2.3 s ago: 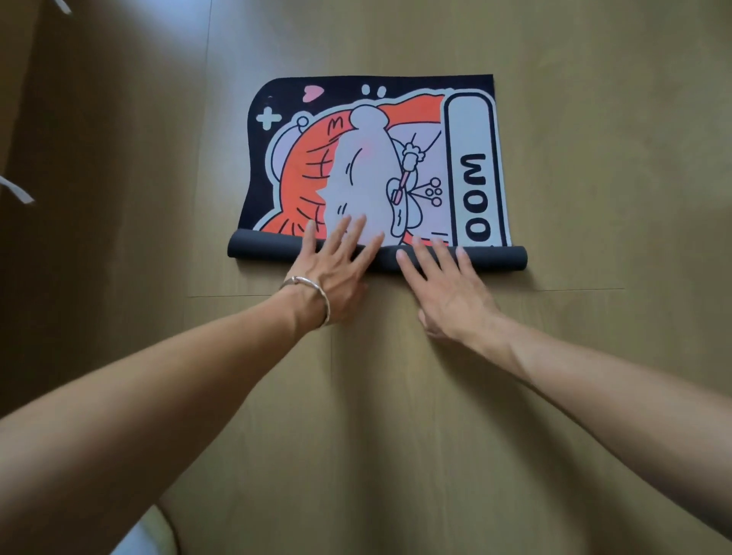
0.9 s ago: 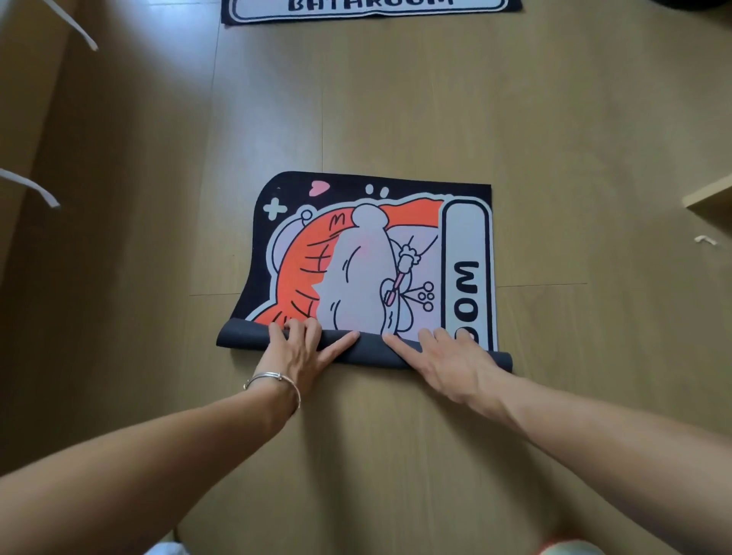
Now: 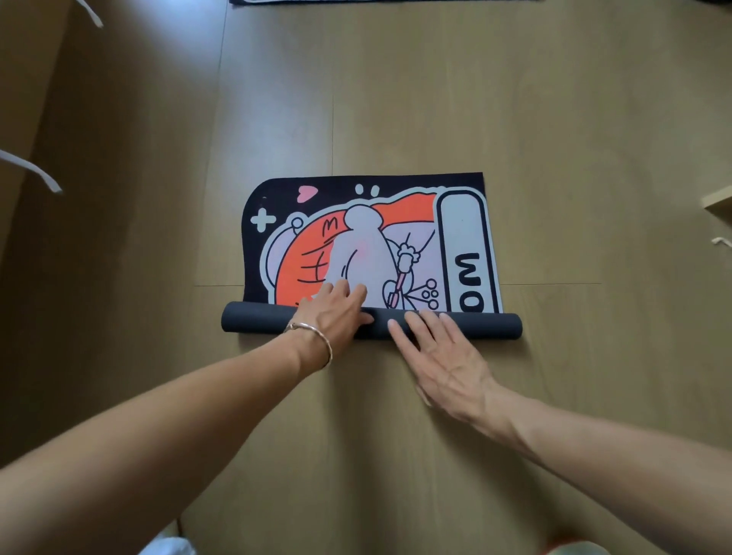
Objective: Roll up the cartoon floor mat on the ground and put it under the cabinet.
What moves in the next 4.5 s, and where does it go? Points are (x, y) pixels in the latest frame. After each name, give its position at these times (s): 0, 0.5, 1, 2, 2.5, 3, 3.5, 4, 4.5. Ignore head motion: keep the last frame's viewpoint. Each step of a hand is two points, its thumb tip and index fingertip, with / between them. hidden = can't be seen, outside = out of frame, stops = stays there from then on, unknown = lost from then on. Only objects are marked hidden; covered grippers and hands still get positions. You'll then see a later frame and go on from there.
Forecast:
cartoon bathroom floor mat: (368, 261) (369, 250) (370, 238) (375, 218) (373, 202) (386, 215) (451, 243) (559, 227) (701, 374)
left hand: (371, 308)/(355, 299) (359, 355)/(365, 304) (377, 281)/(380, 231) (353, 235)/(372, 189) (376, 191)/(373, 176) (376, 230)/(367, 203) (481, 231)/(451, 241) (668, 198)/(645, 177) outside
right hand: (418, 380)/(395, 316) (413, 325)/(394, 267) (400, 320)/(387, 257) (396, 250)/(390, 197) (386, 249)/(383, 199) (428, 288)/(430, 257) (417, 247)/(470, 207) (629, 214)/(635, 179) outside

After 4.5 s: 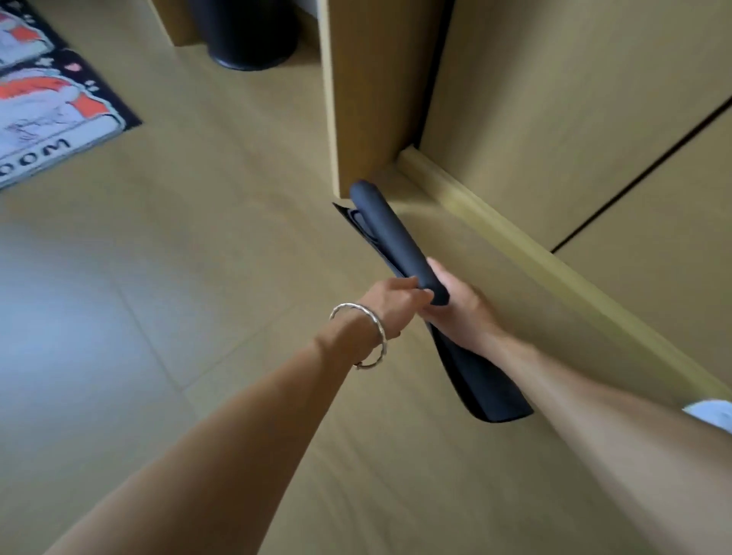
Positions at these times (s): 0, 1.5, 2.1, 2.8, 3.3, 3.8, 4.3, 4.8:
cartoon bathroom floor mat: (435, 303) (522, 276) (522, 276) (522, 276) hidden hidden hidden hidden
cartoon bathroom floor mat: (48, 117) (48, 117) (48, 117) (48, 117) (48, 117) (48, 117) (76, 178) (92, 199)
left hand: (430, 293)/(440, 295) (332, 373)/(290, 301) (324, 364)/(282, 297) (96, 248)/(111, 212) (38, 268)/(9, 223) (37, 270)/(8, 227) (43, 279)/(16, 231) (35, 271)/(11, 228)
right hand: (414, 298)/(422, 256) (345, 346)/(326, 290) (338, 347)/(311, 275) (195, 261)/(212, 253) outside (14, 165)/(31, 175) outside (4, 183)/(7, 190)

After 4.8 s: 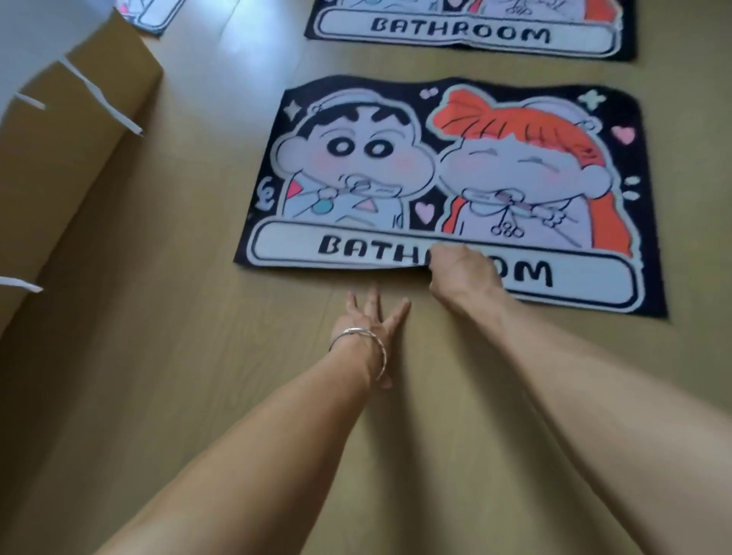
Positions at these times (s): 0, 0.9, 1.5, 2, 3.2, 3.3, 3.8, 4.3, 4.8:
cartoon bathroom floor mat: (452, 189) (446, 272) (457, 243) (442, 265) (432, 276) (431, 275) (429, 279) (429, 274) (428, 272)
left hand: (386, 381)/(405, 297) (491, 432)/(481, 383) (390, 404)/(395, 392) (397, 415)/(404, 402) (383, 442)/(401, 428) (388, 438)/(398, 429) (385, 416)/(394, 412) (390, 413)/(394, 404) (366, 414)/(397, 396)
right hand: (447, 263)/(438, 262) (575, 342)/(581, 285) (484, 421)/(485, 377) (453, 443)/(449, 433) (483, 473)/(488, 473) (496, 482)/(489, 476) (470, 434)/(486, 434) (471, 426)/(485, 423) (487, 455)/(494, 438)

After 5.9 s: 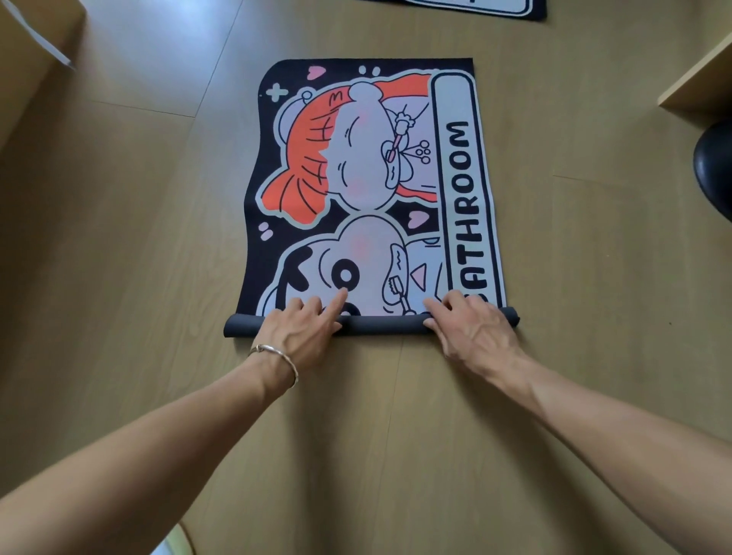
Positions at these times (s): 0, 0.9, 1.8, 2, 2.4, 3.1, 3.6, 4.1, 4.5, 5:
cartoon bathroom floor mat: (369, 204) (370, 189) (368, 162) (369, 160) (368, 173) (356, 273) (357, 269) (359, 256) (359, 245) (357, 232)
left hand: (340, 314)/(344, 281) (360, 332)/(373, 288) (354, 287)/(367, 248) (315, 261)/(361, 222) (316, 267)/(364, 231) (313, 379)/(351, 344) (347, 416)/(367, 369) (364, 370)/(361, 327) (354, 356)/(354, 307) (362, 320)/(367, 268)
right hand: (430, 320)/(441, 310) (391, 309)/(391, 263) (388, 280)/(386, 229) (424, 265)/(397, 217) (430, 255)/(392, 227) (423, 376)/(386, 336) (415, 378)/(386, 331) (388, 374)/(381, 312) (364, 348)/(379, 279) (368, 341)/(377, 277)

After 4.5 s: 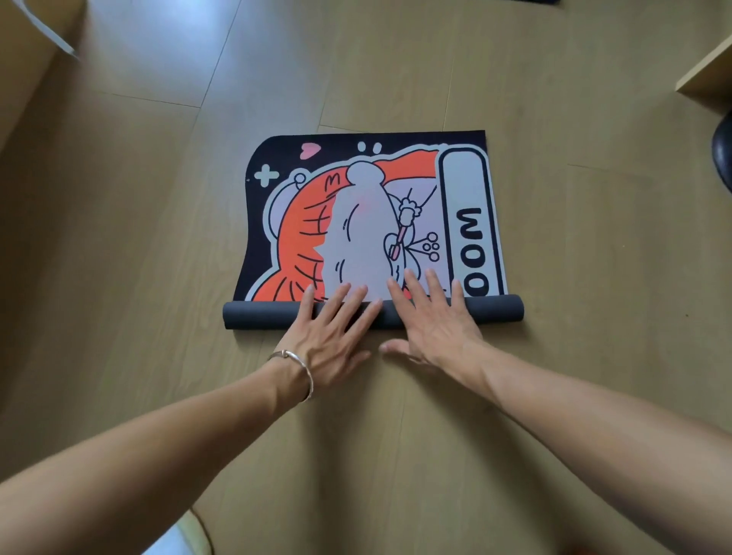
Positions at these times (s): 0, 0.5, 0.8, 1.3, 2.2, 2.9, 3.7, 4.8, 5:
cartoon bathroom floor mat: (371, 237) (369, 223) (368, 216) (369, 207) (372, 302) (374, 282) (375, 251) (376, 236) (376, 246)
left hand: (366, 348)/(366, 299) (374, 313)/(379, 260) (359, 318)/(370, 262) (347, 267)/(374, 241) (358, 364)/(374, 321) (334, 396)/(359, 324) (360, 304)/(373, 245) (370, 232)/(369, 209) (372, 250)/(369, 224)
right hand: (377, 341)/(390, 271) (381, 334)/(389, 269) (377, 302)/(389, 236) (401, 257)/(383, 227) (403, 435)/(398, 362) (367, 356)/(386, 275) (379, 319)/(395, 238) (407, 275)/(394, 216) (412, 287)/(391, 230)

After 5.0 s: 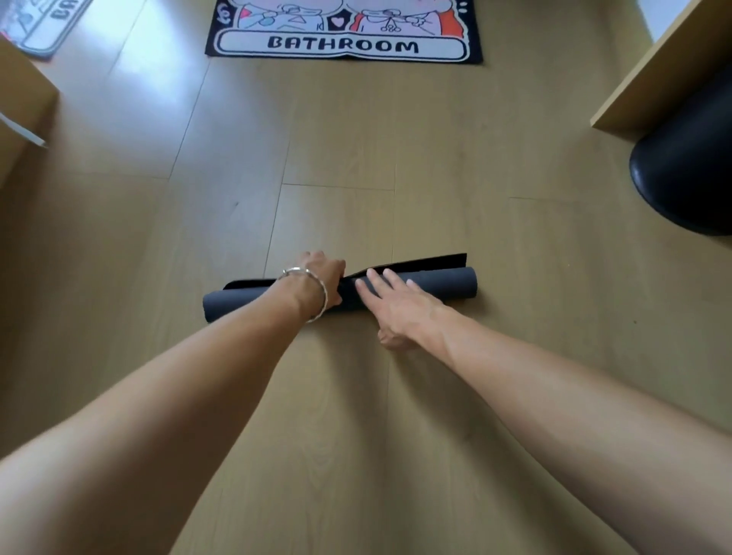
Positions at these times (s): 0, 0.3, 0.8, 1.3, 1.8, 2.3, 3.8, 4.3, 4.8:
cartoon bathroom floor mat: (343, 291) (342, 315) (352, 145) (382, 88) (422, 231) (553, 273) outside outside hidden
left hand: (339, 294)/(335, 270) (343, 314)/(339, 296) (348, 132)/(349, 107) (383, 85)/(379, 48) (455, 186)/(437, 177) (568, 254)/(549, 223) (539, 346)/(568, 276) (546, 346)/(570, 274) (481, 321)/(466, 239)
right hand: (381, 325)/(355, 274) (388, 318)/(369, 284) (396, 149)/(386, 99) (417, 80)/(417, 14) (417, 123)/(457, 149) (557, 176)/(544, 198) outside outside (526, 282)/(549, 210)

